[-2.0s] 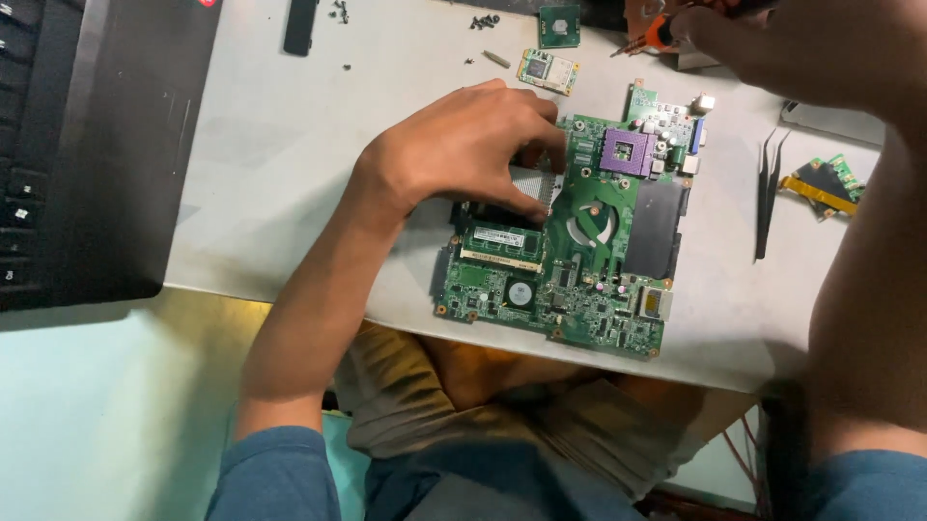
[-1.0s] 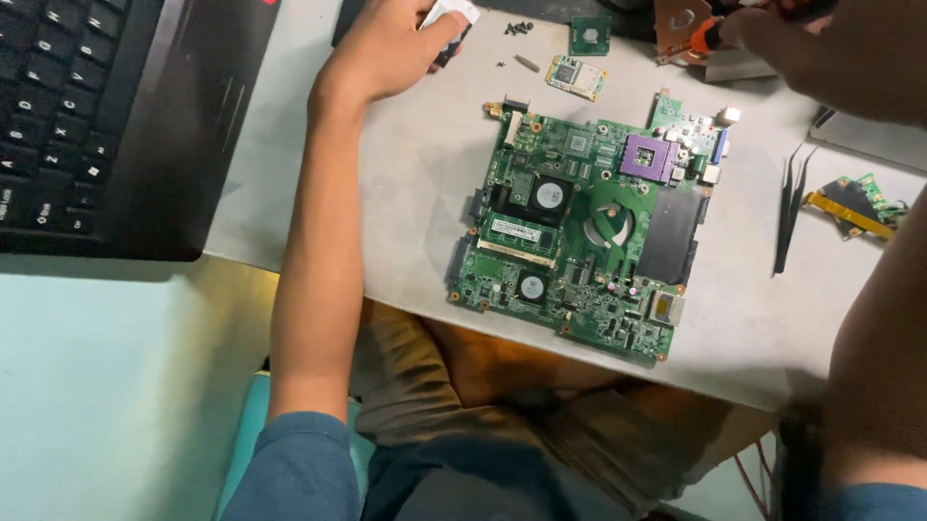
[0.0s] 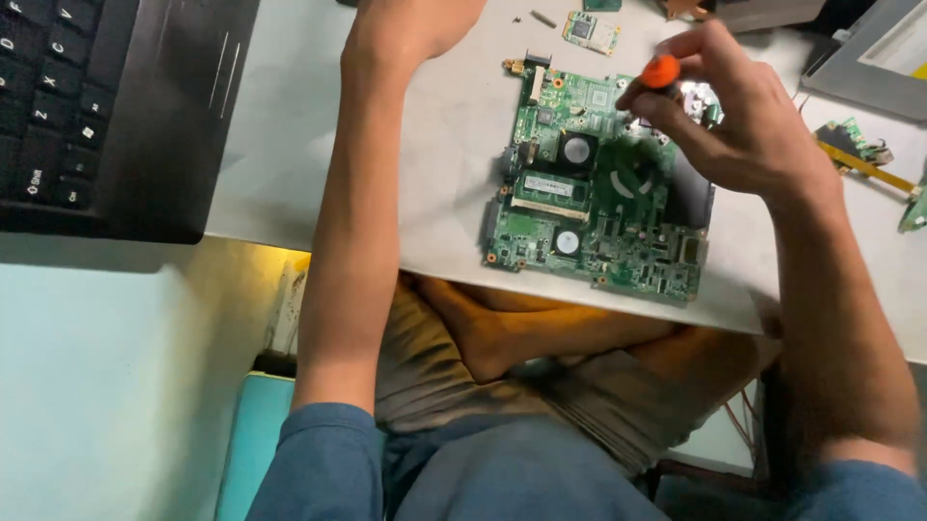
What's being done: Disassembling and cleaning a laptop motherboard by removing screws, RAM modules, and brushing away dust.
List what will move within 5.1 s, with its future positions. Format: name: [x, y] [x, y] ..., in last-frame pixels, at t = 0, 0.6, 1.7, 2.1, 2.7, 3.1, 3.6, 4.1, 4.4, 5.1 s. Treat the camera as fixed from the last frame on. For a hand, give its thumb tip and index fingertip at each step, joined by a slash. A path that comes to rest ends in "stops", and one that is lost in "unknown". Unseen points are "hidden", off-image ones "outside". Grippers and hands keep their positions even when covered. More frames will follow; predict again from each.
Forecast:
orange and black screwdriver: [660, 75] [633, 213] [635, 229] [645, 226] [626, 168] [793, 83] [730, 97] [895, 17] [883, 17] [850, 37]
green RAM module: [550, 190] [550, 190] [552, 187] [554, 187] [557, 151] [706, 23] [675, 39] outside outside outside
left hand: [499, 8]/outside [504, 191]/[501, 112] [502, 198]/[502, 118] [497, 196]/[501, 109] [528, 130]/[539, 98] [636, 73]/[646, 10] [664, 106]/outside [644, 36]/[626, 36] [655, 1]/[622, 17] outside
right hand: [655, 95]/[660, 69] [611, 209]/[588, 193] [608, 222]/[594, 205] [610, 221]/[633, 214] [583, 168]/[590, 160] [726, 52]/[727, 61] [683, 72]/[675, 86] outside outside [818, 11]/outside

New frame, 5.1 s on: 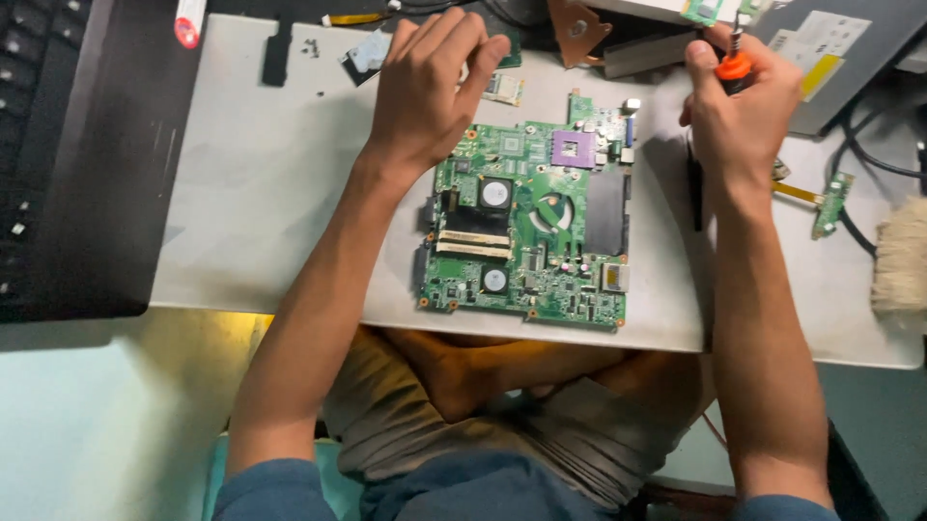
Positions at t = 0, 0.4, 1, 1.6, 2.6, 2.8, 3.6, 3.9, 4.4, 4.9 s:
orange and black screwdriver: [734, 69] [671, 94] [606, 132] [613, 120] [619, 119] [618, 118] [629, 101] [681, 84] [663, 192] [663, 192]
wide brush with blue handle: [902, 258] [902, 258] [902, 258] [902, 258] [902, 258] [902, 258] [902, 258] [902, 258] [902, 258] [792, 202]
left hand: [502, 43]/[478, 64] [461, 42]/[465, 18] [472, 190]/[444, 79] [492, 198]/[457, 77] [470, 201]/[428, 83] [424, 132]/[423, 90] [431, 130]/[431, 113] [451, 145]/[428, 162] [481, 204]/[476, 149] [440, 164]/[449, 128]
right hand: [699, 50]/[698, 30] [638, 73]/[645, 34] [574, 122]/[574, 93] [585, 109]/[589, 97] [588, 108]/[597, 94] [589, 108]/[597, 95] [598, 98]/[615, 64] [694, 109]/[666, 78] [851, 226]/outside [778, 209]/[795, 187]

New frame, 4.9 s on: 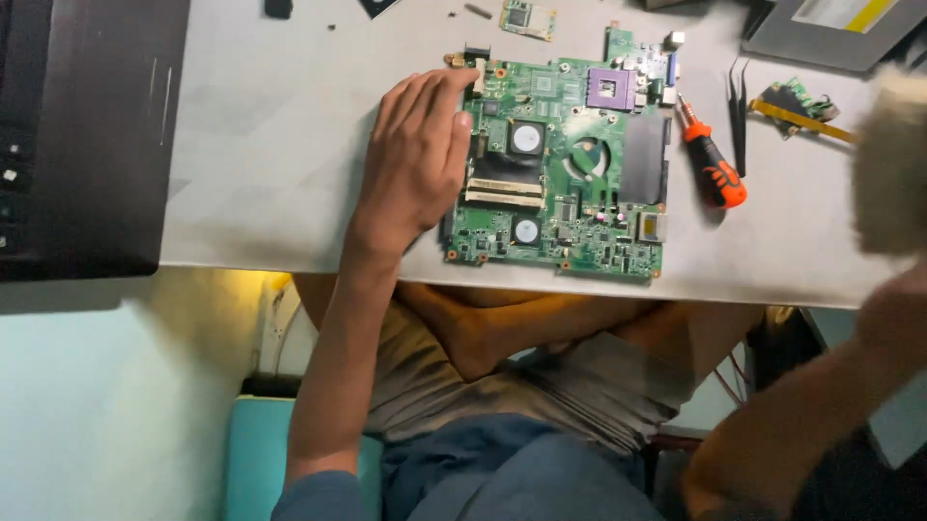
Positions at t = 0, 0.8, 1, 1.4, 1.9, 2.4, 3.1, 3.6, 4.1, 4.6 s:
wide brush with blue handle: [895, 159] [554, 116] [578, 180] [614, 184] [535, 121] [594, 127] [619, 232] [513, 220] [657, 161] [542, 64]
left hand: [466, 116]/[476, 72] [459, 115]/[470, 72] [462, 106]/[469, 67] [472, 111]/[468, 69] [458, 102]/[464, 78] [473, 117]/[469, 84] [482, 133]/[465, 87] [480, 135]/[463, 89] [463, 131]/[462, 88] [511, 200]/[447, 77]
right hand: [832, 169]/[858, 143] [568, 160]/[565, 122] [609, 197]/[592, 145] [633, 204]/[631, 171] [558, 135]/[571, 88] [608, 145]/[631, 102] [625, 268]/[636, 227] [568, 246]/[560, 215] [645, 197]/[678, 149] [548, 99]/[568, 47]

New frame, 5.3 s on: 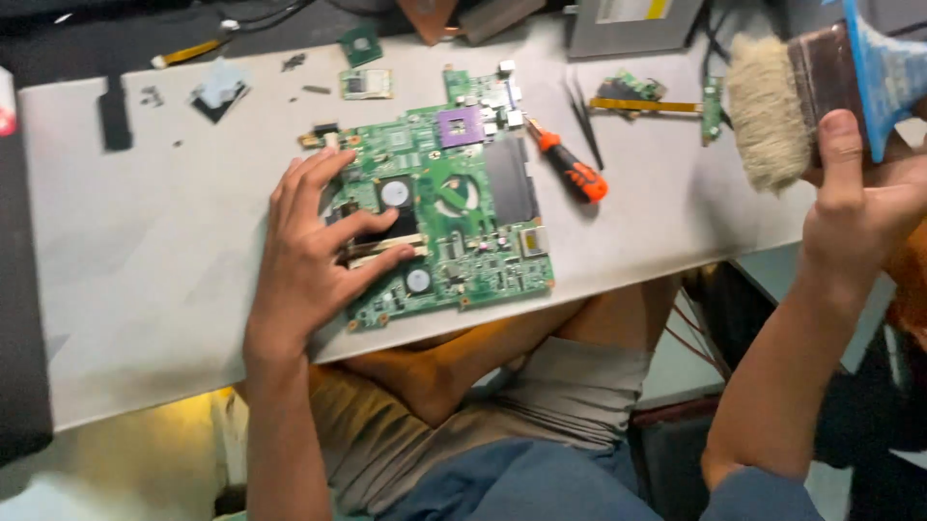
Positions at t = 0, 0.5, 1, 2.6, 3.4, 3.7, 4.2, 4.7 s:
green laptop motherboard: [435, 210] [435, 210] [403, 201] [417, 238] [366, 233] [367, 240] [406, 219] [414, 211]
wide brush with blue handle: [847, 87] [838, 142] [731, 152] [762, 144] [681, 105] outside outside [442, 30]
left hand: [411, 251]/[388, 222] [355, 199]/[352, 198] [402, 277]/[359, 197] [400, 340]/[411, 316] [358, 239]/[292, 254] [391, 254]/[315, 193] [407, 200]/[391, 126] [384, 148]/[367, 120]
right hand: [843, 119]/[879, 91] [813, 171]/[848, 176] unknown

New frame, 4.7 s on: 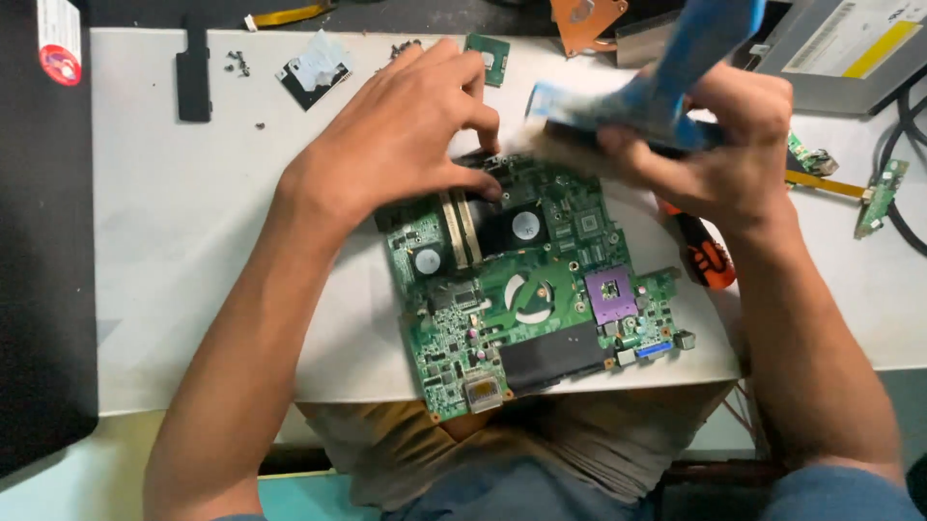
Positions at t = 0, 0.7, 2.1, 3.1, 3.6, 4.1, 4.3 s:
wide brush with blue handle: [630, 113] [577, 183] [511, 261] [392, 293] [417, 374] [429, 464] [478, 414]
left hand: [493, 188]/[482, 153] [467, 154]/[478, 148] [465, 145]/[475, 140] [455, 140]/[468, 127] [465, 145]/[475, 133] [464, 144]/[478, 132] [464, 137]/[480, 126]
right hand: [599, 122]/[636, 106] [575, 198]/[583, 179] [522, 253]/[504, 216] [431, 261]/[432, 240] [464, 336]/[482, 319] [485, 393]/[448, 385] [504, 379]/[501, 362]

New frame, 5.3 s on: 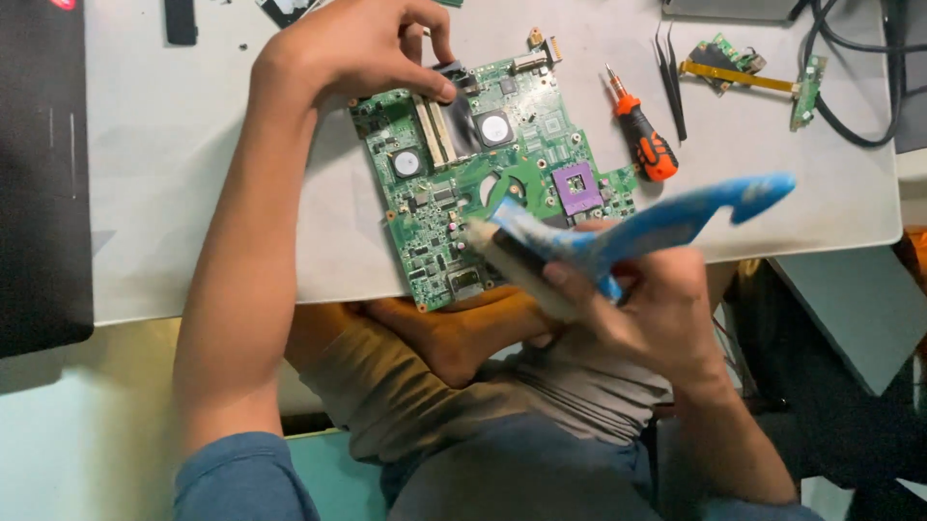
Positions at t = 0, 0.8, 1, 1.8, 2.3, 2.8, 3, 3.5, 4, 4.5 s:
wide brush with blue handle: [572, 253] [506, 279] [512, 207] [557, 25] [520, 32] [525, 64] [528, 42] [575, 45] [542, 23] [566, 38]
right hand: [563, 274]/[575, 240] [547, 295]/[529, 257] [510, 234]/[514, 205] [546, 46]/[566, 14] [514, 53]/outside [515, 86]/[529, 47] [518, 64]/[530, 19] [559, 73]/[578, 40] [533, 49]/outside [551, 54]/[578, 18]

